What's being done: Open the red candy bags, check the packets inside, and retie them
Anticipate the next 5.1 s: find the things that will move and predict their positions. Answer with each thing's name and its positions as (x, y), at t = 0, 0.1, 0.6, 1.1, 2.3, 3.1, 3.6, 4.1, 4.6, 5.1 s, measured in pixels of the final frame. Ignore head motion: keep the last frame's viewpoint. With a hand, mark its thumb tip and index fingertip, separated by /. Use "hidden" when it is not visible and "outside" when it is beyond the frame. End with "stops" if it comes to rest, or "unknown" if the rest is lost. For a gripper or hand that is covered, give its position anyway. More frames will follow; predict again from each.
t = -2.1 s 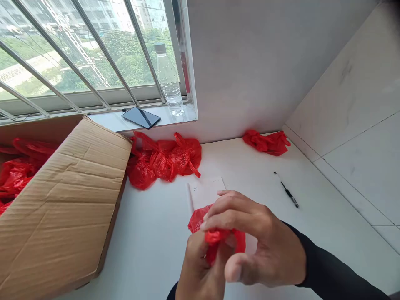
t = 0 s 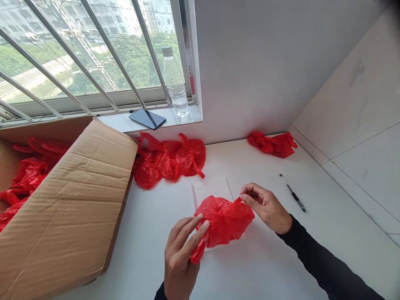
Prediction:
red plastic candy bag: (222, 221) (222, 220) (225, 221) (225, 220) (171, 207) (140, 204) (141, 207) stops
red plastic candy bag: (259, 141) (259, 141) (259, 141) (259, 141) (259, 141) (259, 141) (259, 141) (259, 141) (257, 146) (243, 183)
left hand: (197, 238)/(209, 224) (195, 237)/(204, 221) (224, 228)/(226, 208) (225, 230)/(227, 210) (160, 214)/(161, 206) (152, 214)/(143, 197) (196, 222)/(192, 203) (211, 223)/(210, 204) (210, 231)/(210, 215) (177, 220)/(192, 210)
right hand: (242, 195)/(241, 198) (247, 194)/(245, 195) (234, 220)/(224, 206) (234, 221)/(227, 206) (267, 202)/(265, 191) (243, 221)/(241, 209) (236, 218)/(232, 198) (263, 161)/(266, 149) (258, 155)/(261, 152) (253, 179)/(255, 176)

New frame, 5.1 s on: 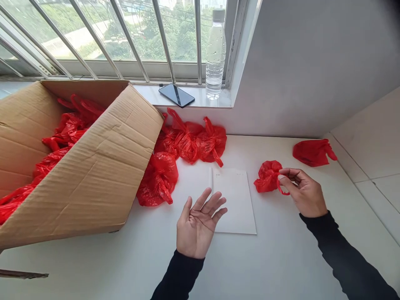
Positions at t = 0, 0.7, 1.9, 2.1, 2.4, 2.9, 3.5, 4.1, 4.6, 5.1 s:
red plastic candy bag: (269, 177) (241, 211) (245, 209) (246, 210) (241, 213) (240, 213) (248, 213) (260, 213) (270, 215) (254, 228)
left hand: (194, 197)/(211, 191) (233, 222)/(239, 207) (232, 218)/(232, 213) (233, 219)/(237, 212) (223, 214)/(227, 210) (219, 210)/(221, 208) (224, 216)/(223, 200) (225, 221)/(229, 208) (218, 227)/(212, 227) (225, 224)/(214, 216)
right hand: (279, 176)/(280, 173) (257, 220)/(247, 207) (255, 214)/(259, 187) (251, 216)/(257, 187) (254, 211)/(259, 192) (256, 211)/(254, 214) (261, 213)/(259, 210) (277, 212)/(273, 217) (301, 229)/(320, 209) (264, 261)/(252, 258)

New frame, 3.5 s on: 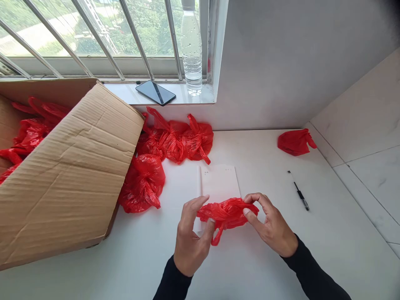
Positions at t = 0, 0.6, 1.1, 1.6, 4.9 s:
red plastic candy bag: (227, 213) (233, 213) (233, 218) (222, 229) (220, 235)
left hand: (210, 216)/(209, 200) (209, 222)/(212, 209) (200, 230)/(195, 230) (206, 227)/(197, 219) (217, 235)/(212, 243)
right hand: (247, 209)/(245, 205) (261, 206)/(258, 211) (281, 221)/(296, 200) (247, 258)/(234, 258) (238, 237)/(239, 241)

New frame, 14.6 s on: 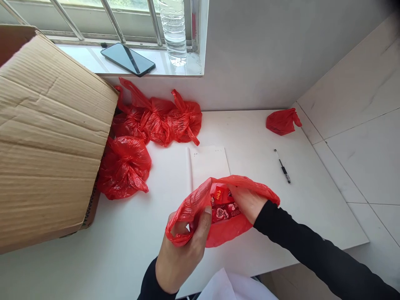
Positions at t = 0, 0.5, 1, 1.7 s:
left hand: (181, 222)/(226, 209) (179, 227)/(220, 201) (179, 224)/(222, 215) (183, 222)/(220, 198)

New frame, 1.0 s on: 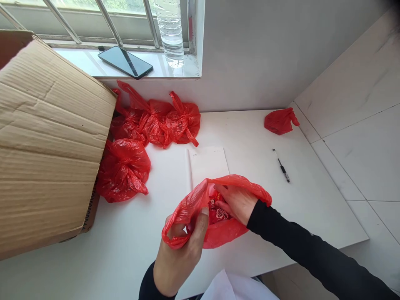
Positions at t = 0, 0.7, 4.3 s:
left hand: (179, 226)/(222, 216) (183, 223)/(220, 199) (190, 216)/(210, 211)

